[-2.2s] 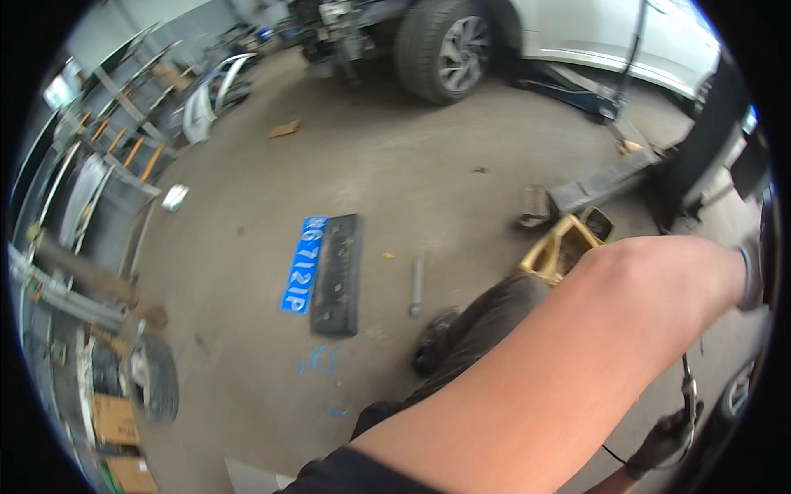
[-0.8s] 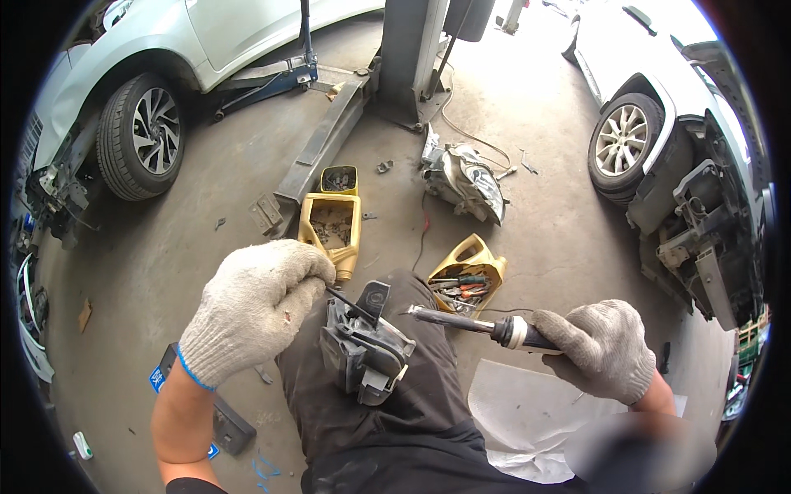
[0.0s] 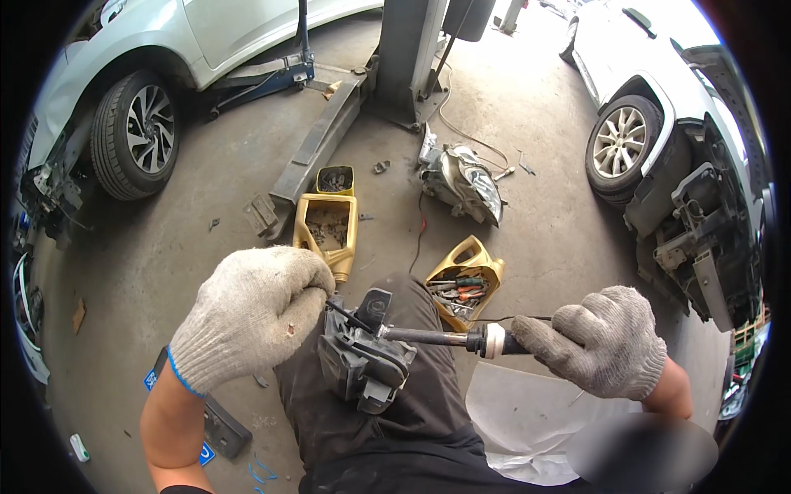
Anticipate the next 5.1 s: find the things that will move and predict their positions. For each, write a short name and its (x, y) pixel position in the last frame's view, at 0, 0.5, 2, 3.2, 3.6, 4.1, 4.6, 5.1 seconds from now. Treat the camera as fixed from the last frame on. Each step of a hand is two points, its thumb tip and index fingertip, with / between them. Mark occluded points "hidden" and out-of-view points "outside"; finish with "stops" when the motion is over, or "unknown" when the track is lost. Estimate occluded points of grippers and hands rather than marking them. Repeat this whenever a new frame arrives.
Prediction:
soldering iron with white and black handle: (488, 340) (512, 336) (473, 385) stops
left hand: (306, 297)/(316, 287) (313, 297)/(325, 287) (315, 304)/(325, 291) (334, 316)/(336, 284) (333, 306)/(337, 300) (337, 308)/(342, 297) stops
right hand: (552, 352)/(528, 324) (552, 361)/(547, 315) (512, 421)/(508, 380) (504, 425)/(506, 385) (506, 426)/(509, 385) (507, 425)/(506, 385) (507, 426)/(504, 390) (502, 433)/(503, 390)

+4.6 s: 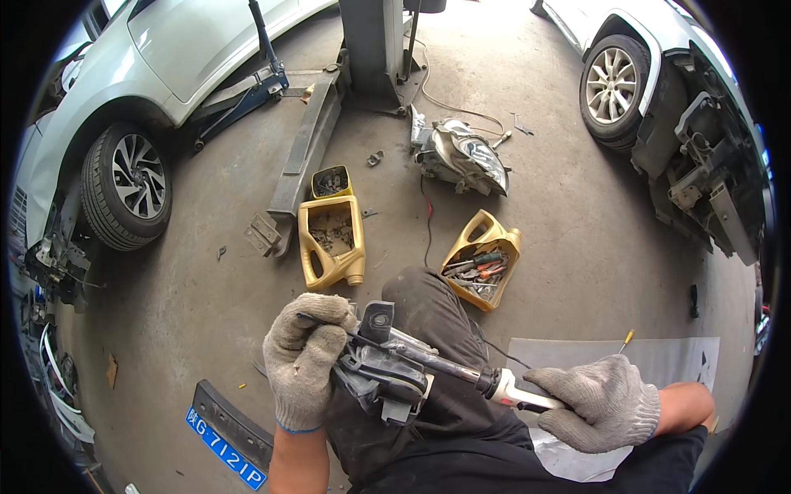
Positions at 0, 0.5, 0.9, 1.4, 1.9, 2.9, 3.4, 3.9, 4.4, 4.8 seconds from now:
right hand: (542, 419)/(535, 381) (538, 428)/(534, 382) (540, 424)/(536, 380) (539, 426)/(533, 383) (536, 433)/(536, 384) (532, 438)/(535, 390) (532, 439)/(534, 393) (533, 437)/(537, 391) (533, 435)/(539, 398) (536, 438)/(542, 389)

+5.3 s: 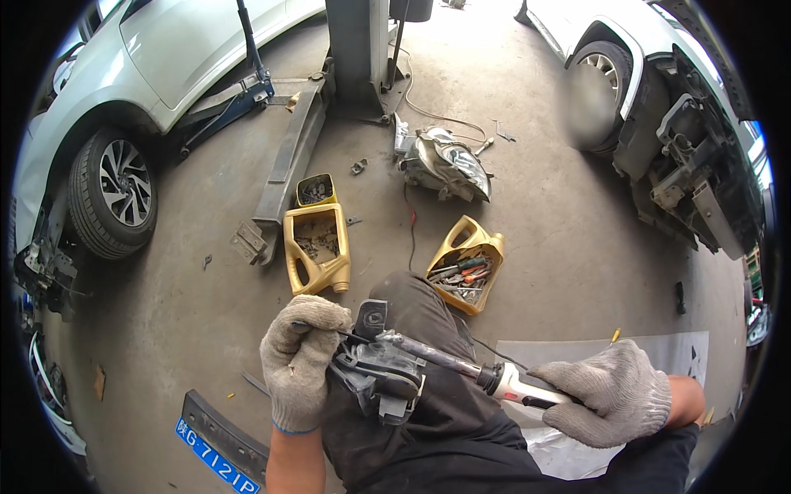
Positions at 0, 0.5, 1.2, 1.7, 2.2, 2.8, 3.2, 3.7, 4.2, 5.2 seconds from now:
soldering iron with white and black handle: (502, 380) (490, 385) (489, 379) (494, 368) (493, 368) (494, 367) (497, 366) (501, 362) (498, 359) (493, 357)
right hand: (547, 418)/(537, 379) (537, 419)/(522, 383) (549, 396)/(526, 383) (552, 381)/(535, 364) (555, 366)/(534, 366) (554, 366)/(534, 364) (553, 370)/(537, 364) (554, 366)/(540, 360) (552, 362)/(538, 355) (555, 359)/(538, 349)

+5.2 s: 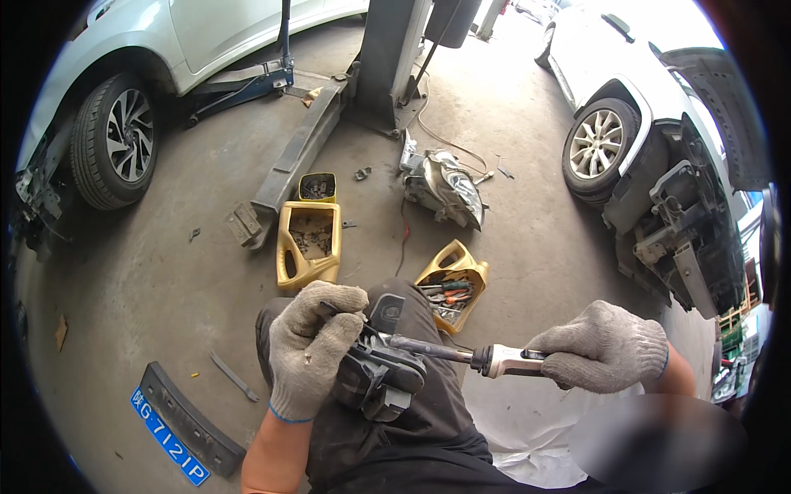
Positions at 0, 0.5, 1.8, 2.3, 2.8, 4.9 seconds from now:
soldering iron with white and black handle: (492, 361) (502, 361) (509, 354) (504, 356) (501, 353) (515, 352)
thin black plastic welding rod: (360, 324) (372, 329) (371, 330) (369, 329) (374, 326) (382, 327)
left hand: (355, 318)/(359, 301) (369, 328)/(372, 310) (376, 329)/(373, 317) (372, 333)/(371, 319) (375, 324)/(372, 312) (373, 323)/(368, 287)
right hand: (548, 366)/(531, 358) (560, 364)/(538, 353) (563, 356)/(546, 345) (560, 358)/(540, 351) (554, 345)/(536, 351) (568, 349)/(547, 347)

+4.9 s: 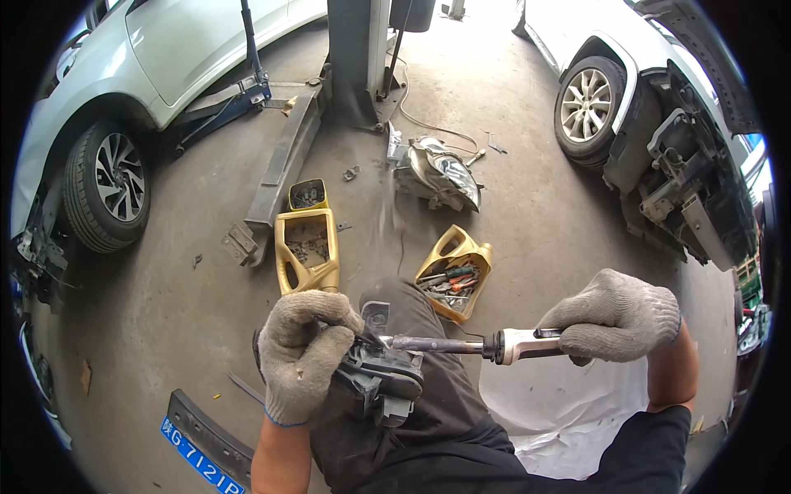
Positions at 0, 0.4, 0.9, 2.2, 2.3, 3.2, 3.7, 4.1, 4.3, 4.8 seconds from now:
left hand: (347, 332)/(333, 297) (329, 325)/(341, 312) (327, 319)/(338, 310) (323, 327)/(336, 307) (322, 327)/(335, 307) (327, 317)/(339, 314) (334, 315)/(345, 315) stops
right hand: (562, 337)/(541, 336) (557, 341)/(539, 339) (555, 343)/(535, 341) (551, 343)/(534, 343) (551, 345)/(530, 343) (549, 344)/(532, 342) (551, 343)/(532, 343) (547, 344)/(531, 344) (547, 345)/(529, 345) (556, 355)/(535, 340)

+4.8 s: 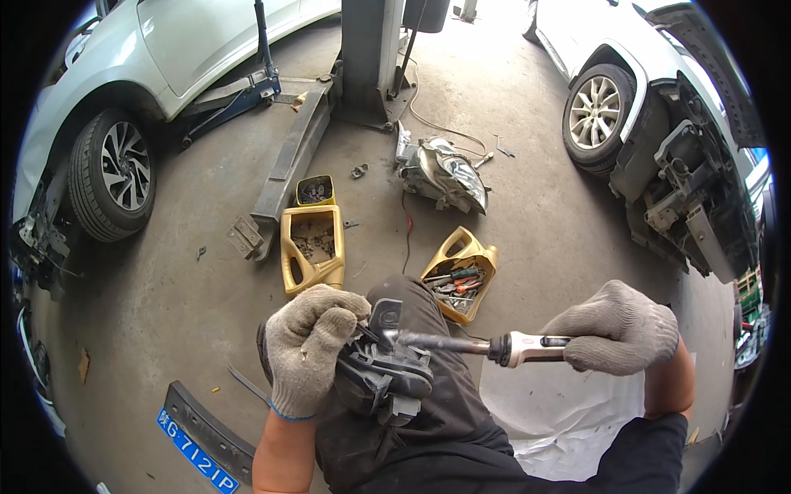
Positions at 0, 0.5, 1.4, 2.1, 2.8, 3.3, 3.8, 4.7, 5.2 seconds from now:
soldering iron with white and black handle: (509, 348) (503, 372) stops
right hand: (566, 358)/(545, 343) (549, 391)/(536, 360) (554, 391)/(540, 368) (557, 388)/(540, 369) (558, 384)/(540, 370) stops

